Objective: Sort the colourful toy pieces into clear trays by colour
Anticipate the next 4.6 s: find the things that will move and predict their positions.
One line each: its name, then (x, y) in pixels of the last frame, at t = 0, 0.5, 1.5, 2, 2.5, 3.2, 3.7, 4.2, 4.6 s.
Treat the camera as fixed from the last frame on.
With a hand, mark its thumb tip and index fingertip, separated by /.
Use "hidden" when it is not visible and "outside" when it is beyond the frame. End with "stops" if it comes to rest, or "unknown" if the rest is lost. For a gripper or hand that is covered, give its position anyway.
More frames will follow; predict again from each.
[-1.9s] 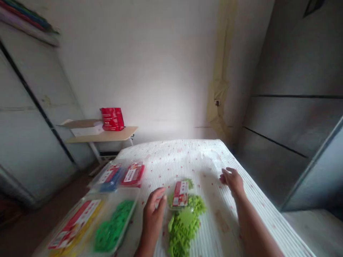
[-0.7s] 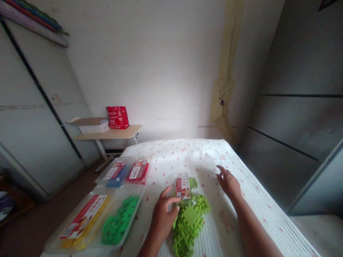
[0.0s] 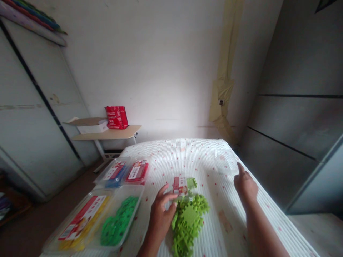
clear lid with red label: (180, 186) (184, 186) (166, 201) (167, 191) (129, 221) (123, 221) (118, 221) stops
clear plastic tray: (119, 218) (119, 218) (123, 221) (120, 243) (83, 228) (124, 214) (159, 192) (164, 195) (167, 203)
plain clear lid: (118, 213) (118, 213) (124, 216) (121, 234) (86, 219) (126, 208) (159, 186) (166, 185) (167, 193)
pile of light green toy pieces: (189, 220) (189, 220) (189, 220) (189, 220) (189, 220) (178, 211) (180, 201) (166, 214) (166, 214)
bunch of dark green toy pieces: (119, 221) (119, 221) (124, 223) (122, 246) (90, 230) (128, 215) (162, 195) (166, 200) (169, 204)
left hand: (172, 203)/(177, 197) (172, 196)/(175, 189) (112, 255)/(119, 228) outside/(110, 247) (78, 256)/(67, 240) (123, 236)/(113, 220) (159, 210)/(152, 191) (157, 195)/(139, 178) (155, 194)/(149, 181)
right hand: (241, 175)/(239, 164) (196, 182)/(190, 177) (173, 196)/(175, 180) (176, 188)/(178, 175) (141, 214)/(144, 200) (166, 249)/(163, 234) (180, 197)/(177, 192) (186, 192)/(182, 190) (181, 196)/(179, 202)

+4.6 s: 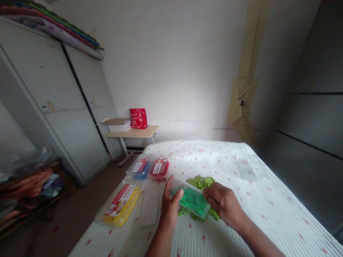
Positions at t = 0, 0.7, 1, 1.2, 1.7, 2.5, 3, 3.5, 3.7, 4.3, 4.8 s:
clear plastic tray: (190, 198) (190, 194) (192, 189) (196, 188) (199, 187) (197, 192) (194, 189) (196, 194) (197, 194) (202, 202) (214, 163)
plain clear lid: (191, 190) (199, 169) (215, 166) (219, 164) (221, 164) (216, 167) (212, 173) (205, 200) (202, 198) (198, 208) (183, 204)
bunch of dark green toy pieces: (191, 201) (189, 196) (189, 190) (194, 191) (210, 194) (208, 197) stops
left hand: (180, 188)/(172, 176) (185, 191)/(172, 174) (187, 182)/(177, 168) (194, 177)/(187, 162) (199, 176)/(194, 159) (179, 188)/(173, 169) (182, 199)/(170, 173) (180, 202)/(177, 180) (172, 193)/(179, 184) (174, 190)/(177, 192) (162, 187)/(167, 188)
right hand: (205, 194)/(203, 199) (214, 184)/(214, 189) (223, 179)/(225, 183) (228, 177)/(229, 180) (230, 176)/(230, 180) (233, 169)/(229, 167) (229, 171)/(225, 171) (215, 182)/(210, 186) (215, 181)/(211, 186) (217, 187)/(211, 182) (230, 166)/(224, 162)

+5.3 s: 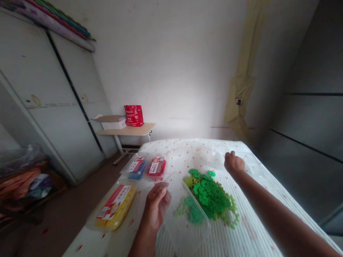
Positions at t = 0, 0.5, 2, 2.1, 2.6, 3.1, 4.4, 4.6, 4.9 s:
plain clear lid: (185, 215) (174, 223) (145, 217) stops
clear plastic tray: (114, 206) (114, 206) (114, 206) (114, 206) (115, 208) (107, 211) (183, 193) (185, 191) (185, 188)
clear lid with red label: (114, 201) (114, 201) (114, 201) (114, 201) (114, 202) (105, 203) (188, 183) (194, 176) (206, 166)
bunch of yellow toy pieces: (117, 209) (117, 209) (117, 209) (117, 209) (118, 209) (110, 213) (183, 195) (185, 191) (186, 189)
left hand: (166, 188)/(166, 187) (157, 187)/(156, 182) (130, 237)/(132, 220) (128, 237)/(129, 223) (117, 222)/(90, 209) (103, 219)/(76, 205) (179, 189)/(182, 179) (177, 188)/(181, 178) (181, 184)/(179, 174)
right hand: (229, 159)/(227, 159) (187, 204)/(182, 186) (165, 220)/(159, 205) (165, 220)/(160, 205) (164, 214)/(159, 204) (165, 210)/(157, 197) (206, 199)/(201, 203) (213, 184)/(208, 188) (227, 173)/(222, 176)

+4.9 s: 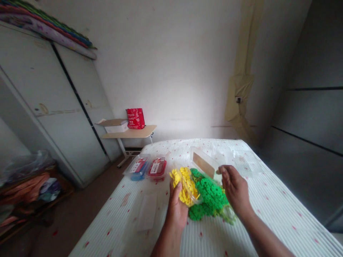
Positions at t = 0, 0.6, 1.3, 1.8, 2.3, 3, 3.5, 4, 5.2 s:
clear plastic tray: (184, 186) (195, 182) (197, 177) (193, 177) (188, 183) (172, 187) (190, 140) hidden (202, 156)
clear lid with red label: (204, 164) (212, 165) (214, 164) (214, 164) (206, 160) (177, 166) (157, 168) (157, 171) (144, 185)
bunch of yellow toy pieces: (184, 186) (200, 187) (215, 192) (191, 196) stops
left hand: (180, 182)/(179, 173) (195, 177)/(185, 164) (197, 172)/(182, 162) (200, 181)/(184, 158) (172, 181)/(183, 170) (155, 188)/(169, 172) (142, 188)/(152, 174) (143, 191)/(148, 177) (130, 191)/(130, 180)
right hand: (223, 170)/(219, 174) (229, 165)/(225, 171) (231, 165)/(227, 171) (229, 166)/(225, 170) (229, 166)/(223, 171) (203, 193)/(199, 180) (195, 165)/(194, 167) unknown

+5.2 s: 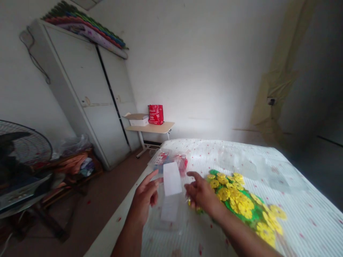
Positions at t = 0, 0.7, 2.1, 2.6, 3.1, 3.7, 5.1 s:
clear lid with red label: (172, 178) (168, 201) (152, 206) (143, 209) stops
clear lid with red label: (180, 158) (180, 158) (180, 158) (177, 162) (185, 162) (183, 171) (166, 171)
left hand: (159, 182)/(157, 171) (158, 200)/(158, 192) (141, 206)/(143, 196) (134, 205)/(136, 198) (164, 191)/(164, 182) (177, 180)/(177, 178) (162, 182)/(160, 178)
right hand: (186, 185)/(185, 176) (180, 213)/(181, 197) (165, 222)/(165, 210) (185, 175)/(179, 170) (194, 172)/(190, 169) (191, 196)/(193, 197) unknown

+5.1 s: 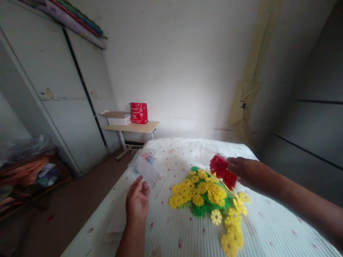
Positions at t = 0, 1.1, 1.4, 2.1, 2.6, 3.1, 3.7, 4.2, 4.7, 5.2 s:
clear plastic tray: hidden (228, 160) (215, 142) (191, 152) (187, 154) stops
clear lid with red label: (147, 171) (154, 172) (154, 172) (154, 174) (154, 174) (155, 173) (162, 174) (133, 206) (124, 218) (123, 219)
left hand: (142, 182)/(141, 179) (148, 182)/(146, 177) (148, 183)/(146, 178) (148, 182)/(145, 178) (148, 182)/(146, 178) (149, 182)/(147, 177) (152, 179)/(152, 176) (102, 206)/(101, 201) (114, 217)/(112, 204) (112, 213)/(113, 201)

